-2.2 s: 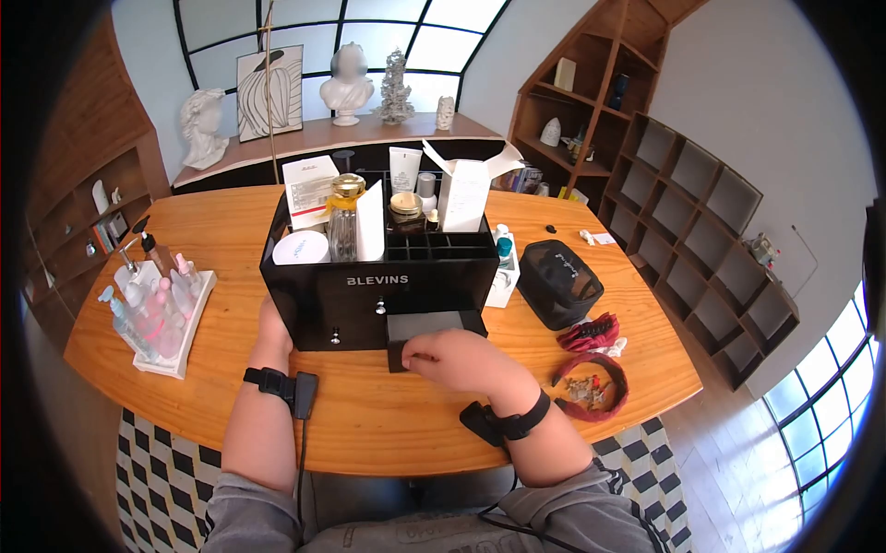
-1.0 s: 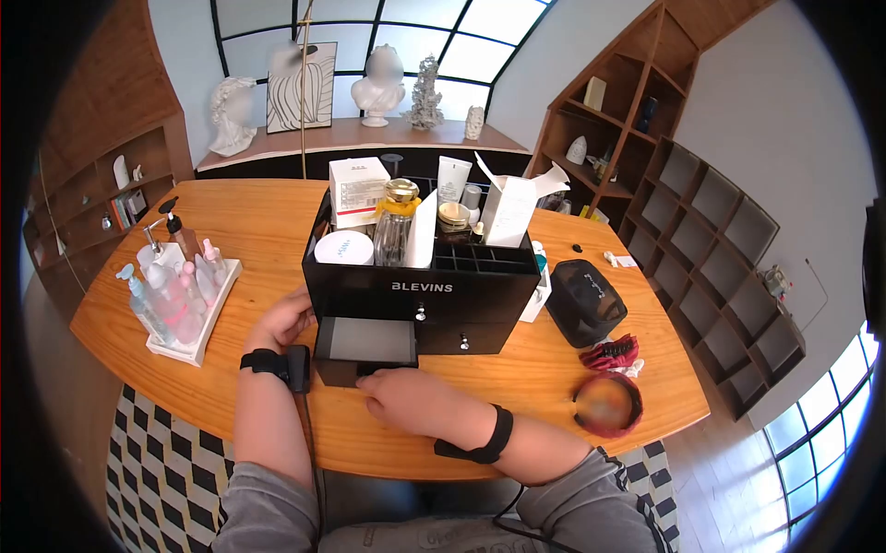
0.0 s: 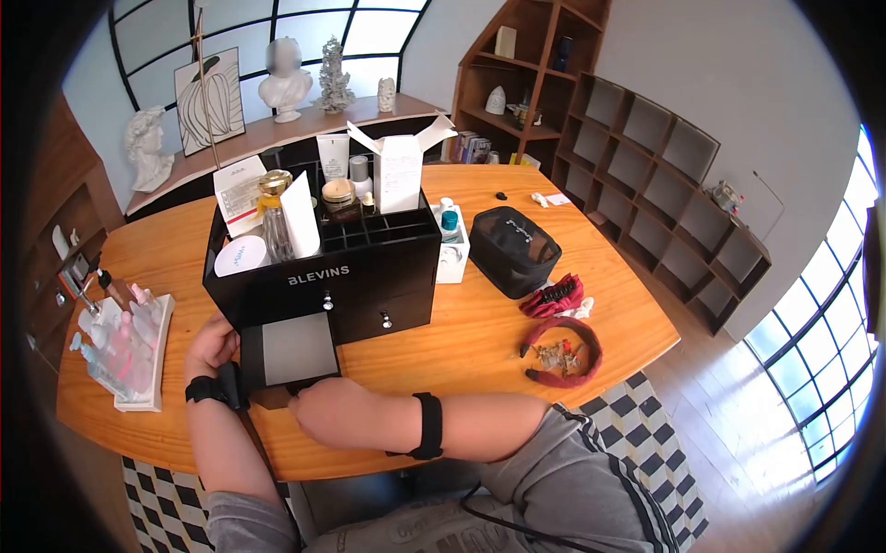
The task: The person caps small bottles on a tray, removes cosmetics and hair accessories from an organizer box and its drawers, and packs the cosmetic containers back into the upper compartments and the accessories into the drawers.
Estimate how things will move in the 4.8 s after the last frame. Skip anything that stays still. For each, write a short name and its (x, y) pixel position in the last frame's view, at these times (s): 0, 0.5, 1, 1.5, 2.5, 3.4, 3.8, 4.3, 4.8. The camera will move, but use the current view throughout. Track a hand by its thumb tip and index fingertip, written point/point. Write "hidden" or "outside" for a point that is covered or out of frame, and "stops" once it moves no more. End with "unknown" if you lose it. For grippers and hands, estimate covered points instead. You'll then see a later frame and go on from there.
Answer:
small black drawer: (292, 361) (292, 361) (259, 376) stops
wide black jewelry drawer: (327, 297) (327, 297) (327, 297) (327, 297) (327, 297) (327, 297) (329, 298) (327, 310) (331, 329)
red fabric headband: (562, 353) (562, 353) (562, 353) (561, 352) (457, 358) (384, 403) (366, 384) (382, 412) (407, 460)
right hand: (309, 423)/(311, 412) (307, 422)/(314, 413) (348, 437)/(317, 399) (574, 384)/(572, 362) (521, 406)/(511, 385) (342, 347)/(349, 343) (336, 331)/(332, 319) (339, 367)/(341, 347) (360, 427)/(363, 388)

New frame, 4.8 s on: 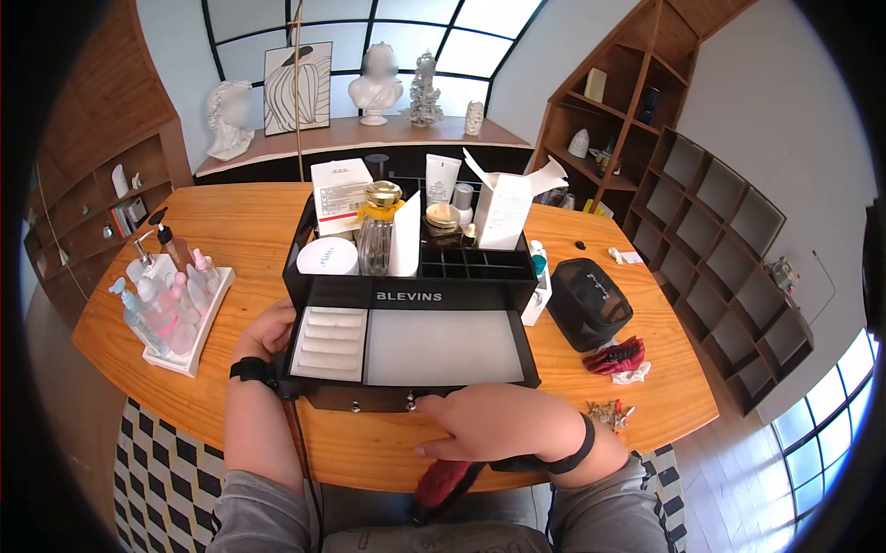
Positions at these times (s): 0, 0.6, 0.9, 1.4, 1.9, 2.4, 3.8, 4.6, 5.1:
red fabric headband: (444, 487) (460, 492) (508, 460) (456, 353) (450, 358) (442, 350) stops
right hand: (422, 452)/(430, 413) (444, 455)/(441, 426) (539, 395)/(533, 393) (503, 376)/(499, 357) (495, 391)/(492, 378) (481, 391)/(478, 377) (624, 424)/(624, 407) (622, 414)/(626, 411) (628, 412)/(634, 393)

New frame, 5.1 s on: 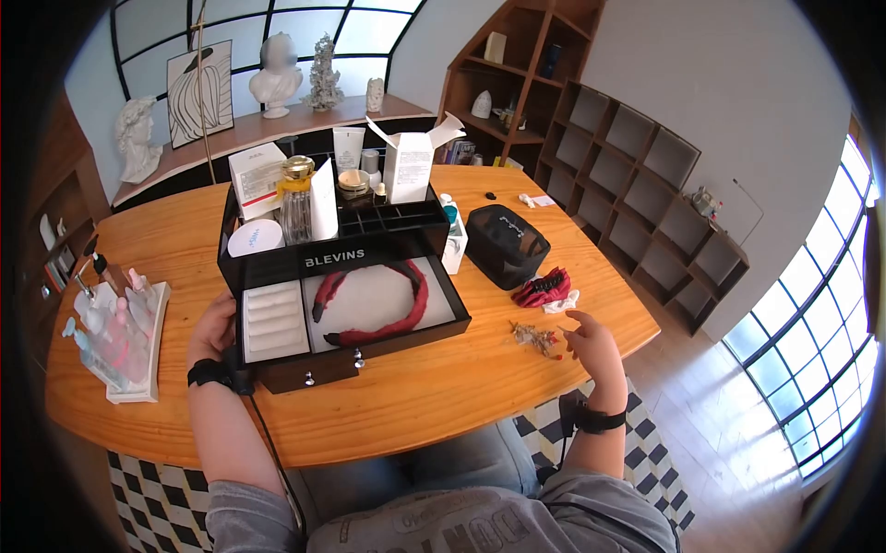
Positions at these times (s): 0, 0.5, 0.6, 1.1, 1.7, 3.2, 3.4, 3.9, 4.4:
thin silver hairpin: (562, 329) (451, 338) (423, 339) (275, 337) stops
hairpin with gold ornament: hidden hidden hidden hidden hidden (560, 327) (568, 301) (492, 165) (409, 211)
red star hairpin: (551, 339) (551, 339) (551, 339) (551, 339) (551, 339) (562, 326) (571, 299) (494, 180) (424, 237)
left hand: (243, 300)/(253, 286) (244, 303)/(256, 285) (245, 304)/(256, 285) (247, 304)/(255, 285) (243, 301)/(252, 286) (244, 300)/(255, 287) (244, 303)/(254, 286) (244, 307)/(253, 288) (176, 279)/(181, 266)
right hand: (567, 334)/(568, 316) (376, 313)/(364, 308) (312, 321)/(295, 318) (303, 334)/(278, 328) (548, 311)/(540, 292) (573, 308)/(568, 311) (578, 282)/(575, 282) (502, 162)/(501, 157) (420, 206)/(419, 195)

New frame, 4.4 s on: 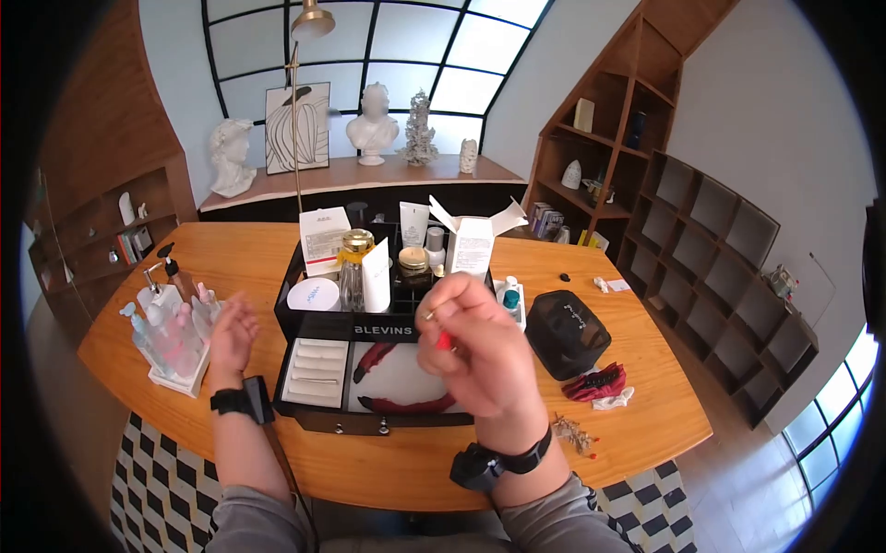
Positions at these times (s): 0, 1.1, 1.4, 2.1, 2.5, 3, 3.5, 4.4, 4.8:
hairpin with gold ornament: (431, 315) (321, 401) (308, 371) (322, 364) hidden hidden hidden (325, 368) (325, 368)
red star hairpin: (443, 340) (386, 399) (427, 383) (425, 384) (416, 384) (361, 397) (367, 388) (374, 397) (364, 393)
left hand: (238, 307)/(245, 297) (321, 406)/(313, 404) (315, 372)/(314, 369) (322, 366)/(313, 360) (327, 369)/(316, 360) (373, 407)/(364, 390) (361, 397)/(358, 387) (378, 412)/(374, 386) (370, 408)/(365, 399)
right hand: (443, 310)/(441, 301) (374, 385)/(362, 383) (414, 366)/(402, 356) (415, 361)/(401, 353) (410, 365)/(390, 355) (377, 394)/(350, 378) (381, 391)/(343, 365) (382, 393)/(329, 337) (375, 390)/(321, 346)

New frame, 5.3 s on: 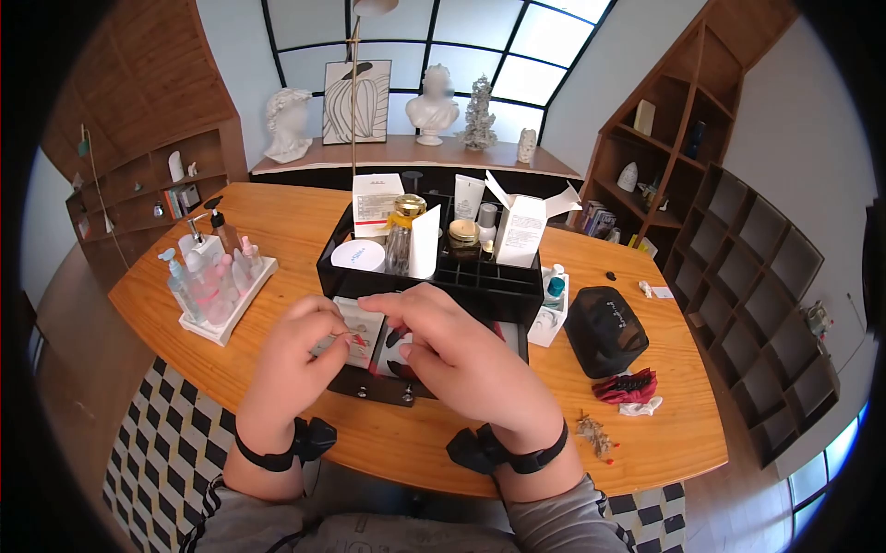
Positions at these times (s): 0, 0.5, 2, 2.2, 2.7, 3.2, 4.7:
red star hairpin: (356, 339) (361, 357) (342, 351) stops
left hand: (341, 344)/(343, 341) (350, 344)/(347, 339) (315, 346)/(317, 338) (303, 340)/(306, 332) (287, 281)/(288, 276) (296, 288)/(300, 286) (302, 289)/(306, 289)
right hand: (409, 349)/(365, 302) (428, 351)/(398, 297) (449, 361)/(426, 302) (451, 361)/(432, 306) (612, 430)/(627, 375) (630, 442)/(636, 429) (607, 442)/(612, 435)

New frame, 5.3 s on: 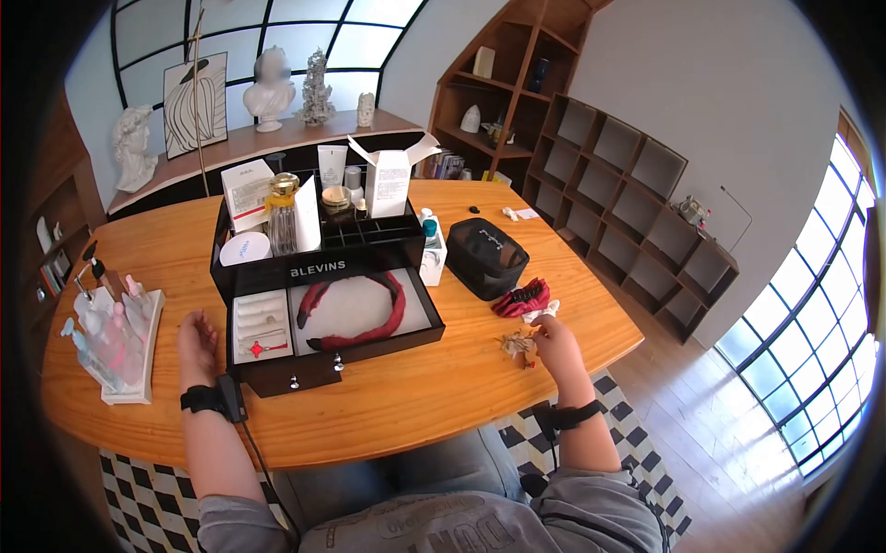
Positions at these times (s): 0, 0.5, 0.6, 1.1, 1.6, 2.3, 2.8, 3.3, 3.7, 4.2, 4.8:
hairpin with red bead: hidden hidden hidden hidden hidden (497, 284) (351, 367) (326, 333) (335, 333) (325, 346) (284, 290)
tangled bunch of hairpins: (518, 344) (494, 347) (493, 348) (494, 335) (492, 335) (493, 338) (493, 338) (493, 338) (493, 338) (493, 338) hidden
left hand: (196, 310)/(199, 310) (195, 310)/(199, 309) (195, 310)/(199, 309) (195, 310)/(199, 308) (196, 311)/(200, 308) (195, 310)/(197, 313) (227, 346)/(231, 305) (310, 347)/(319, 335) (326, 353)/(335, 345) (306, 323)/(321, 323) (254, 282)/(257, 282)
right hand: (537, 333)/(534, 324) (515, 339)/(509, 328) (515, 339)/(507, 328) (512, 338)/(507, 326) (516, 337)/(509, 319) (506, 276)/(491, 248) (366, 322)/(320, 311) (352, 318)/(315, 312) (362, 308)/(321, 302) (352, 323)/(316, 311) (394, 286)/(368, 253)

